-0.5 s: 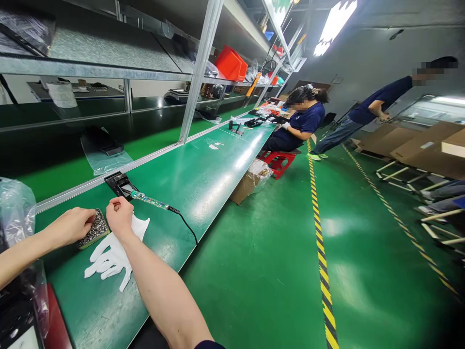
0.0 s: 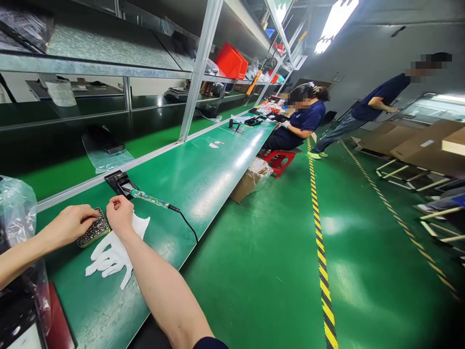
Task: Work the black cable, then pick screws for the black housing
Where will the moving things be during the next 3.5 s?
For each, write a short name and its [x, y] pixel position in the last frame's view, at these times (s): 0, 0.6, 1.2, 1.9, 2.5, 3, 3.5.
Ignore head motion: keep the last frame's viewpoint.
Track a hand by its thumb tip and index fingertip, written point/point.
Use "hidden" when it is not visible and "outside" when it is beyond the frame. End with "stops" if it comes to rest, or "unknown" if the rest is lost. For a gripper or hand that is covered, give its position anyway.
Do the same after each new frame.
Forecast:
small silver screw: hidden [82, 252] [47, 242] hidden hidden hidden hidden
left hand: [97, 215]/[99, 219] [83, 249]/[84, 247] [34, 245]/[56, 235] unknown
right hand: [107, 199]/[109, 202] [107, 199]/[110, 203] [107, 188]/[109, 192] [106, 198]/[109, 200] [108, 204]/[109, 205] [102, 195]/[102, 192] [104, 199]/[99, 192]

